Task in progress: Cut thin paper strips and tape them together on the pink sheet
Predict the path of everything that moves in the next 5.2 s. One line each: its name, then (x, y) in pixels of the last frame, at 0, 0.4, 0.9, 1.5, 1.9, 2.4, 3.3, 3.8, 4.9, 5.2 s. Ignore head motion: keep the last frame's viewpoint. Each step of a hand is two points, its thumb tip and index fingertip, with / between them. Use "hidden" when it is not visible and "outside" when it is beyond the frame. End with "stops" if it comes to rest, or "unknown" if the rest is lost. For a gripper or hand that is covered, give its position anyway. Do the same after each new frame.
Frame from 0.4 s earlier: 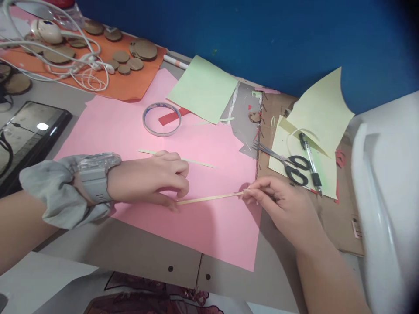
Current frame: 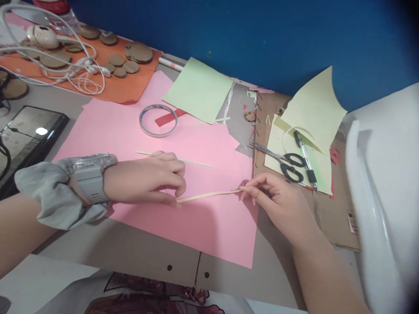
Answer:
thin pale yellow paper strip: (210, 194) (209, 196) (211, 196) (218, 202) (224, 207) (215, 202) (197, 206) (187, 205) (199, 200) (198, 200)
left hand: (181, 206)/(174, 199) (178, 198)/(174, 200) (173, 198)/(174, 200) (180, 205)/(192, 197) (187, 205)/(191, 201) (187, 204)/(186, 206) (178, 199)/(190, 197) (165, 199)/(189, 197) (177, 198)/(201, 178) (180, 198)/(200, 179)
right hand: (245, 185)/(247, 192) (247, 185)/(248, 193) (247, 185)/(250, 193) (253, 199)/(256, 203) (261, 205)/(266, 211) (216, 204)/(213, 188) (185, 205)/(183, 213) (192, 203)/(188, 211) (194, 200)/(198, 208) (193, 200)/(197, 207)

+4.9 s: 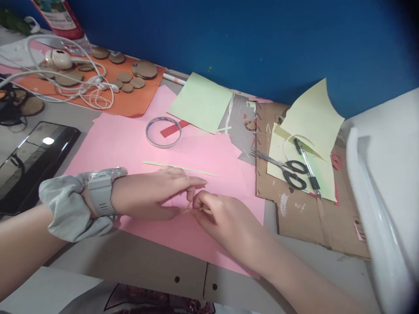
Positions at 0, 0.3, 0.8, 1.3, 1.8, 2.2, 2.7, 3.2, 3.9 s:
left hand: (183, 208)/(206, 187) (186, 208)/(205, 188) (181, 207)/(205, 190) (179, 207)/(205, 189) (172, 210)/(183, 212) (170, 206)/(181, 213) (173, 208)/(185, 214) (174, 209)/(187, 213) (178, 208)/(195, 208)
right hand: (199, 209)/(204, 218) (199, 209)/(203, 217) (198, 207)/(202, 216) (199, 209)/(202, 216) (196, 213)/(197, 224) (196, 219)/(199, 233) (203, 227)/(199, 238) (218, 237)/(193, 232) (204, 227)/(201, 232)

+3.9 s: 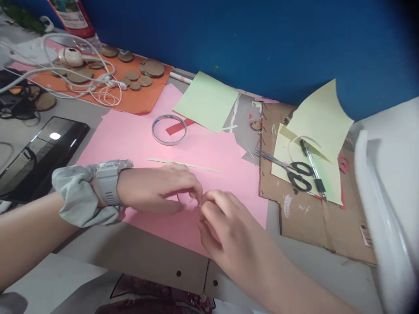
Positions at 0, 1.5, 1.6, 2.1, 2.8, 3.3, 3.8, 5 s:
thin pale yellow paper strip: hidden (195, 210) (195, 210) (184, 207) (184, 209) (193, 209) (197, 210) (202, 210)
left hand: (181, 204)/(198, 204) (173, 204)/(208, 187) (175, 204)/(208, 187) stops
right hand: (207, 223)/(204, 228) (193, 207)/(191, 210) (193, 208)/(191, 212) (196, 215)/(189, 214) (198, 217)/(190, 216) (193, 208)/(192, 212) (193, 208)/(192, 209) (194, 209)/(196, 215)

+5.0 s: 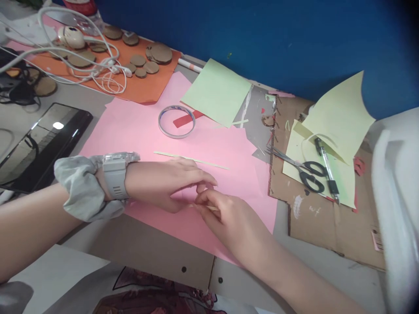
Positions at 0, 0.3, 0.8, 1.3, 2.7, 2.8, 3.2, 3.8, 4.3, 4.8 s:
left hand: (183, 199)/(216, 187) (183, 199)/(215, 187) (184, 197)/(215, 188) (184, 197)/(215, 188) (198, 209)/(213, 189) (198, 212)/(215, 190) (192, 189)/(218, 184) (186, 194)/(215, 188) (189, 192)/(213, 189) (189, 194)/(215, 188)
right hand: (201, 206)/(203, 212) (203, 207)/(208, 213) (205, 205)/(206, 211) (204, 207)/(205, 212) (210, 202)/(214, 209) (208, 202)/(213, 208) (211, 203)/(215, 212) (227, 215)/(194, 206) (223, 215)/(194, 206) (220, 214)/(192, 207)

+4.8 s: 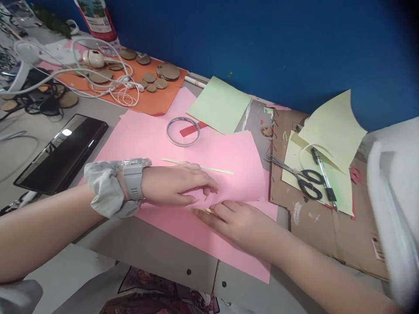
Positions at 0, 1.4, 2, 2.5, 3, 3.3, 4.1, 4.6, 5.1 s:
thin pale yellow paper strip: (208, 210) (201, 209) (227, 212) (222, 208) (218, 209) (218, 209) (218, 210) (215, 209) (212, 209)
left hand: (195, 198)/(219, 193) (196, 197)/(216, 204) (204, 208)/(220, 197) (201, 211)/(219, 193) (199, 212)/(210, 198) (182, 252)/(202, 211) (183, 253)/(201, 209) (184, 262)/(202, 210) (191, 269)/(204, 208)
right hand: (224, 218)/(197, 211) (227, 228)/(211, 210) (217, 206)/(220, 216) (215, 204)/(221, 215) stops

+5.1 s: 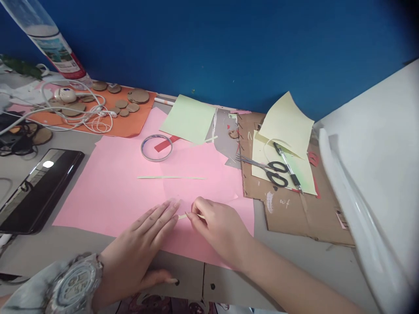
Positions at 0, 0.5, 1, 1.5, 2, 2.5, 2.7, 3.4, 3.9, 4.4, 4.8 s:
thin pale yellow paper strip: (191, 215) (197, 215) (198, 213) (201, 211) (201, 210) (201, 211) (201, 211) (200, 210) (200, 210) (199, 212) (197, 213)
left hand: (178, 279)/(182, 216) (187, 278)/(190, 213) (186, 276)/(188, 213) (184, 271)/(188, 213) (183, 267)/(189, 213) (182, 267)/(190, 214) (182, 267)/(189, 213) (183, 267)/(190, 214) (183, 267)/(190, 213) (174, 260)/(188, 216) (171, 262)/(184, 217)
right hand: (193, 212)/(198, 219) (196, 211)/(200, 219) (203, 209)/(208, 216) (214, 203)/(219, 210) stops

